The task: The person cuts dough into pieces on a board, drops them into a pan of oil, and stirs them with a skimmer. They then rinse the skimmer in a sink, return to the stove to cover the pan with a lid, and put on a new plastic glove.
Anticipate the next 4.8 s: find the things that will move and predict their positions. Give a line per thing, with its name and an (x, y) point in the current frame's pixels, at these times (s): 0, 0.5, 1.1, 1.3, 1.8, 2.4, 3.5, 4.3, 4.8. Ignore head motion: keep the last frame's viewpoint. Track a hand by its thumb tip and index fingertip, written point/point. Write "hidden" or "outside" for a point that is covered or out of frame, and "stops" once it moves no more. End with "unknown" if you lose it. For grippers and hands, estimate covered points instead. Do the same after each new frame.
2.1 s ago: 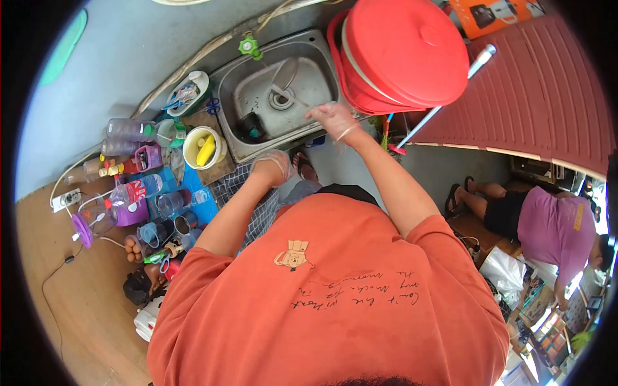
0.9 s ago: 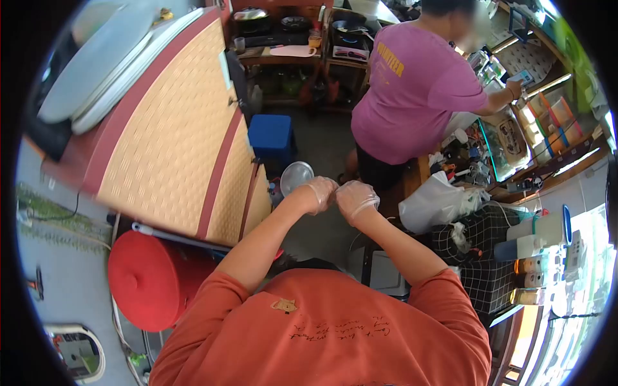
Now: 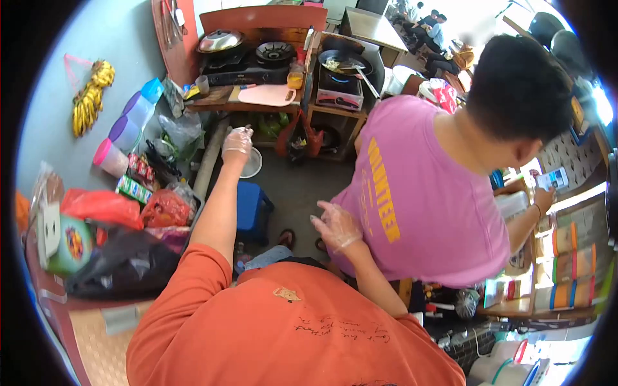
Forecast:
small round mesh skimmer: (248, 160) (217, 61) (193, 16) (195, 7) (189, 10) (190, 5) stops
metal spatula with pink handle tip: hidden (354, 76) (354, 76) (354, 76) (354, 76) (354, 76) (353, 75) (347, 73) (337, 55)
left hand: (251, 128)/(247, 132) (213, 36)/(208, 45) outside/(192, 2) outside outside/(186, 1) outside (357, 71)/(358, 67) (349, 67)/(351, 65) (338, 35)/(337, 36)
right hand: (315, 217)/(322, 203) (319, 168)/(325, 165) (316, 137)/(322, 141) (312, 119)/(319, 123) (312, 111)/(317, 116) (352, 98)/(352, 103) (370, 87)/(376, 89) (360, 77)/(363, 85) (359, 70)/(355, 73)

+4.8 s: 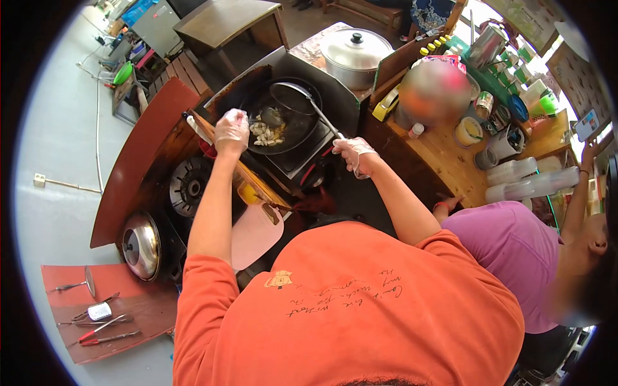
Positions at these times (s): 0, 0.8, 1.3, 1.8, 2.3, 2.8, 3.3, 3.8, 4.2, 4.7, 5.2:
large long-handled steel skimmer: (309, 100) (298, 101) (305, 93) (293, 99) (300, 101) (305, 92) (302, 92) (294, 101) (296, 98) stops
metal spatula with pink handle tip: (259, 119) (250, 140) (255, 122) (242, 138) (264, 131) (241, 119) (257, 119) (253, 148) (262, 135) (254, 144) (260, 144)
left hand: (244, 112)/(242, 113) (227, 139)/(231, 142) (236, 127)/(235, 125) (222, 140)/(223, 141) (244, 135)/(249, 135) (228, 133)/(228, 131) (234, 138)/(234, 134) (231, 150)/(233, 150) (244, 141)/(247, 138) (237, 167)/(241, 160) (247, 176)/(249, 166)
right hand: (335, 140)/(337, 150) (326, 143)/(329, 153) (330, 137)/(331, 147) (323, 136)/(327, 146) (333, 138)/(334, 149) (333, 127)/(337, 139) (330, 127)/(333, 137) (329, 132)/(333, 144) (332, 130)/(335, 141) (334, 136)/(341, 140) (329, 134)/(333, 141)

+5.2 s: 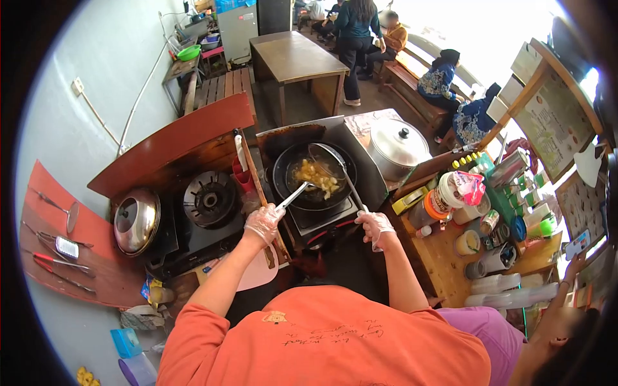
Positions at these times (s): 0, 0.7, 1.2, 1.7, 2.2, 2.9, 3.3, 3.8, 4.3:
large long-handled steel skimmer: (341, 168) (312, 174) (304, 173) (315, 165) (335, 172) (353, 203) (348, 207) (350, 216) (339, 192)
metal spatula with pink handle tip: (295, 195) (285, 204) stops
domed steel lid with glass centre: (136, 221) (136, 221) (139, 220) (137, 201) (207, 165) (317, 159) (327, 158) (327, 172) (285, 149)
left hand: (275, 217)/(280, 210) (171, 208)/(170, 206) (121, 207)/(120, 207) (121, 182)/(119, 179) (193, 140)/(191, 136) (317, 131)/(314, 129) (329, 132)/(326, 130) (329, 152)/(324, 150) (276, 121)/(273, 120)
right hand: (359, 213)/(360, 220) (325, 220)/(331, 229) (316, 224)/(326, 230) (326, 216)/(325, 220) (351, 215)/(341, 216) (357, 234)/(352, 243) (359, 237)/(364, 239) (356, 242)/(361, 240) (354, 243)/(356, 244)

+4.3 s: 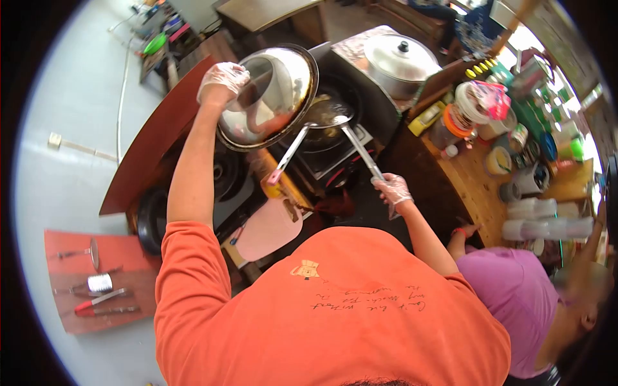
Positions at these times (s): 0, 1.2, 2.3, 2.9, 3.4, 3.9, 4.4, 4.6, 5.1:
large long-handled steel skimmer: (343, 125) (324, 131) (336, 109) (332, 103) (327, 106) (329, 112) (335, 110) (334, 108) (331, 112)
metal spatula with pink handle tip: (292, 151) (292, 151) (276, 131) (296, 137) (266, 135) (281, 136) (269, 120) (265, 132) (283, 147)
domed steel lid with glass centre: (266, 96) (207, 179) stops
left hand: (245, 72)/(242, 72) (199, 164)/(195, 165) (268, 149)/(263, 142) (285, 159)/(283, 150) (247, 130)/(246, 133) (261, 134)/(265, 138) (249, 136)/(249, 131) (248, 139)/(248, 135) (264, 152)/(268, 159)
right hand: (373, 179)/(375, 179) (367, 182)/(370, 180) (358, 153)/(362, 164) (353, 146)/(355, 157) (351, 148)/(354, 160) (360, 154)/(364, 166) stops

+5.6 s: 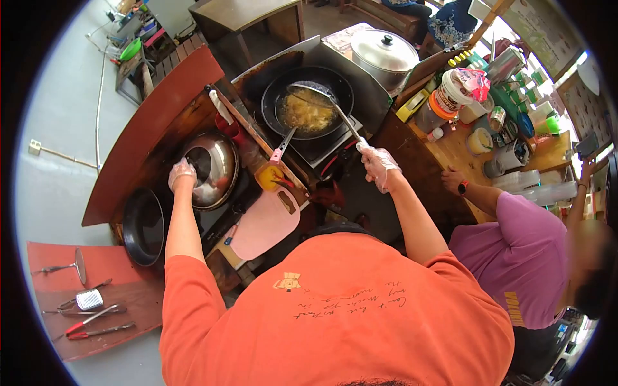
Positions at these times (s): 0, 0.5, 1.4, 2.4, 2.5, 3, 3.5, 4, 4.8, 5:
large long-handled steel skimmer: (330, 100) (330, 107) (361, 146) stops
domed steel lid with glass centre: (208, 170) (203, 172) (323, 98) (310, 102) stops
left hand: (190, 161)/(184, 160) (186, 162)/(184, 162) (314, 75)/(306, 78) (337, 170)/(334, 148) (344, 192)/(341, 167) (244, 252)/(244, 246) (227, 255)/(227, 252) (257, 232)/(261, 235) (287, 221)/(291, 227) (293, 221)/(295, 224)
right hand: (360, 143)/(366, 157) (363, 155)/(373, 158) (380, 169)/(378, 172) (416, 153)/(425, 137) (390, 184)/(375, 166) (273, 251)/(258, 240) (267, 253)/(250, 248) (319, 208)/(271, 215) (353, 200)/(307, 200) (355, 199)/(312, 198)

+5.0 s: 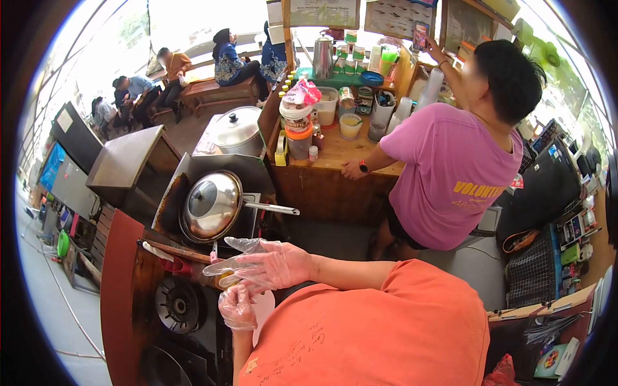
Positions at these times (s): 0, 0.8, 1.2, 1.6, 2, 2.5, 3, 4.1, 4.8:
clear plastic gloves: hidden (252, 242) (261, 274) (270, 271) (271, 275) (277, 271) (275, 275) (208, 289) (227, 376)
left hand: (243, 284)/(247, 286) (220, 277)/(224, 277) (257, 261)/(231, 247) (267, 267)/(244, 251) (281, 273)/(257, 249) (288, 281)/(274, 256) (289, 286)/(275, 260) (226, 323)/(203, 320) (231, 382)/(222, 380)
right hand: (261, 238)/(236, 258) (293, 223)/(271, 206) (255, 266)/(243, 245) (259, 248)/(259, 250) (258, 243)/(258, 252) (261, 242)/(263, 248) (259, 242)/(262, 244) (219, 252)/(215, 256) (224, 366)/(225, 369)

